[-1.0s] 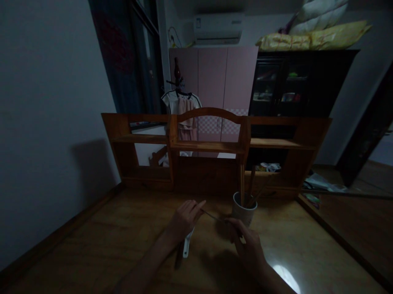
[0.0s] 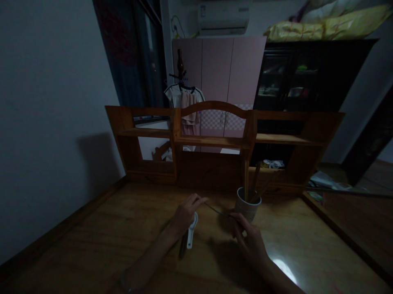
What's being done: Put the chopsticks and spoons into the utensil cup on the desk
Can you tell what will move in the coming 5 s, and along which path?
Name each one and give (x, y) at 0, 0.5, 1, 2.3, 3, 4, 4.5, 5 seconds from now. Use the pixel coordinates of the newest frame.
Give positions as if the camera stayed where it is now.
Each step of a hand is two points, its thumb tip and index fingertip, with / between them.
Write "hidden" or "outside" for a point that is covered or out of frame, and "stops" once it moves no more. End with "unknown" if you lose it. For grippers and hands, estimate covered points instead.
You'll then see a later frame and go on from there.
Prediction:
left hand: (191, 210)/(209, 200) (200, 205)/(205, 205) (205, 209)/(202, 209) (195, 203)/(200, 202) (193, 199)/(196, 204) (199, 205)/(201, 206) stops

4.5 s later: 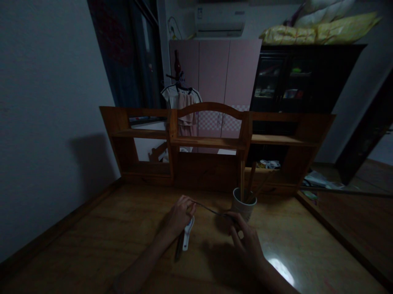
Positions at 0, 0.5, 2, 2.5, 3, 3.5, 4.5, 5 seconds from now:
metal spoon: (211, 210) (210, 214) (255, 176) (267, 181) (284, 188) (296, 202) (268, 171) (239, 186)
left hand: (195, 205)/(198, 207) (195, 205)/(198, 206) (194, 203)/(197, 205) (194, 204)/(198, 206) (195, 205)/(198, 207) (195, 206)/(197, 208) (188, 209)/(196, 205) (189, 210)/(194, 214)
right hand: (232, 226)/(227, 216) (230, 223)/(225, 218) (290, 180)/(288, 175) (300, 171)/(296, 167) (305, 169)/(294, 167) (303, 174)/(297, 171) (270, 164)/(268, 150) (233, 177)/(232, 170)

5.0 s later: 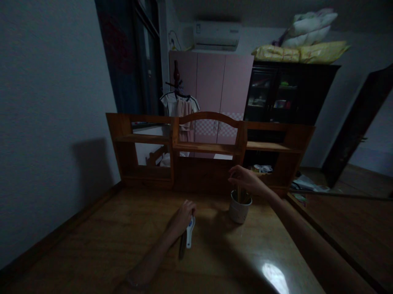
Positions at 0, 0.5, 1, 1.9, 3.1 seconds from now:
metal spoon: (236, 188) (235, 196) stops
metal spoon: (182, 238) (182, 238) (182, 238) (182, 238) (177, 225)
left hand: (190, 212)/(195, 215) (190, 212)/(194, 217) (192, 212)/(196, 217) (188, 206)/(186, 206) (185, 207)/(186, 205)
right hand: (231, 180)/(230, 173) (228, 188)/(228, 183) (229, 189)/(229, 185) (219, 214)/(219, 219) (217, 226)/(214, 228)

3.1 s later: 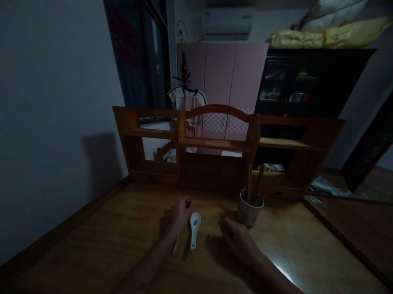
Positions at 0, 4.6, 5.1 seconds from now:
metal spoon: (181, 226) (263, 194) (253, 199)
left hand: (190, 205)/(192, 202) (199, 257)/(207, 275) unknown
right hand: (224, 228)/(220, 229) (264, 178)/(266, 186) (247, 188)/(254, 197)

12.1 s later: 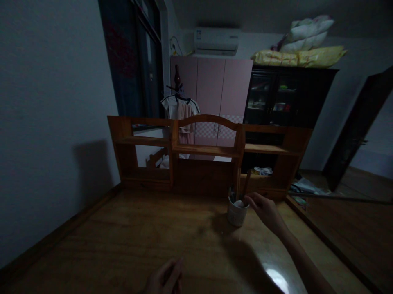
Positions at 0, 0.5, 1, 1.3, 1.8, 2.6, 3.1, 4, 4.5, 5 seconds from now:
white ceramic soup spoon: (238, 204) (238, 204) (238, 204) (238, 204) (238, 204) (238, 204) (238, 204) (237, 203) (217, 215) (207, 213)
white utensil cup: (237, 212) (237, 212) (237, 212) (237, 212) (237, 212) (237, 212) (237, 212) (237, 209) (218, 221) (218, 220)
right hand: (249, 198)/(248, 203) (218, 254)/(225, 260) (216, 237)/(222, 250) (217, 238)/(224, 250) unknown

